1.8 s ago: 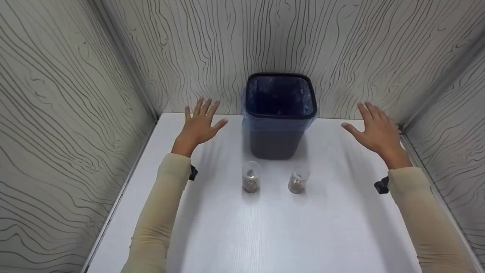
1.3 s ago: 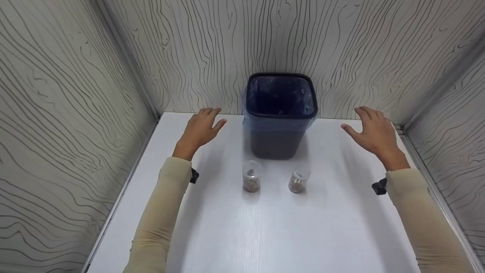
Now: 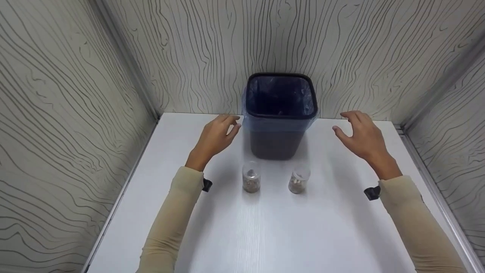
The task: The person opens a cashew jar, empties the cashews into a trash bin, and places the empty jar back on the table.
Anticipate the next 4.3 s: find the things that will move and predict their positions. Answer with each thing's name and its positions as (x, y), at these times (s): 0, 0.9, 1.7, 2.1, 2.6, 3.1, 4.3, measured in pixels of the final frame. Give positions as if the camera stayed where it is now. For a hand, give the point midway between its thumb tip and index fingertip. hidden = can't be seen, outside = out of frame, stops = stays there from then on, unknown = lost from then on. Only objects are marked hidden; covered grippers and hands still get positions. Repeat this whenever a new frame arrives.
left hand: (245, 129) (257, 134) (275, 144) (282, 149) (290, 155) (294, 162) (300, 175)
right hand: (344, 129) (335, 132) (325, 140) (321, 145) (316, 151) (312, 156) (304, 169)

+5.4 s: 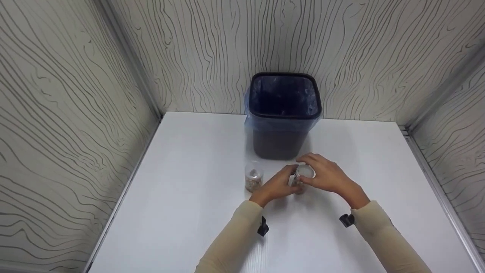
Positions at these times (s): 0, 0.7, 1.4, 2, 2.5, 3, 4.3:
clear plastic cashew jar: (299, 182) (299, 181) (299, 180) (299, 175) (297, 170) (295, 162) (287, 152)
clear round jar lid: (305, 172) (305, 172) (305, 172) (306, 167) (305, 161) (304, 154) (298, 146)
left hand: (307, 183) (308, 182) (307, 183) (309, 177) (307, 174) (305, 167) (297, 159)
right hand: (304, 176) (304, 180) (304, 179) (304, 175) (305, 169) (304, 161) (301, 153)

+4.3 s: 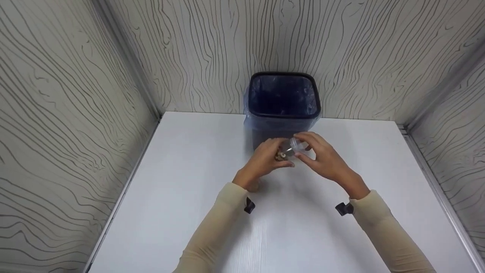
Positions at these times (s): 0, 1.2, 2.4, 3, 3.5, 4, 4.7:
clear plastic cashew jar: (286, 151) (280, 149) (278, 148) stops
clear round jar lid: (297, 146) (290, 144) (287, 143) stops
left hand: (296, 159) (287, 156) (285, 157) (284, 161) stops
right hand: (300, 152) (293, 146) (291, 149) (289, 149) (285, 147) (285, 148) (294, 136)

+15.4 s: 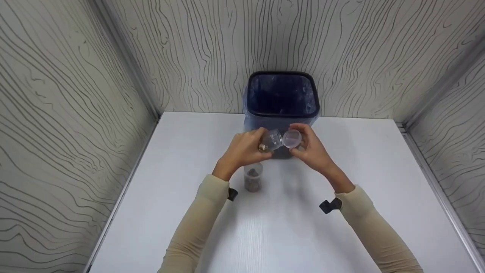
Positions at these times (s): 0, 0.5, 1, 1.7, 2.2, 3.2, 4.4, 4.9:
clear plastic cashew jar: (271, 141) (270, 141) (271, 140) (271, 139) (271, 138) (269, 132) (266, 122) (267, 118)
clear round jar lid: (292, 139) (293, 142) (294, 145) (300, 149) (303, 153) (307, 160) (310, 174) (311, 178)
left hand: (275, 151) (275, 151) (274, 151) (275, 149) (275, 148) (272, 143) (271, 134) (272, 130)
right hand: (297, 144) (295, 148) (297, 151) (303, 156) (306, 159) (312, 165) (314, 178) (314, 183)

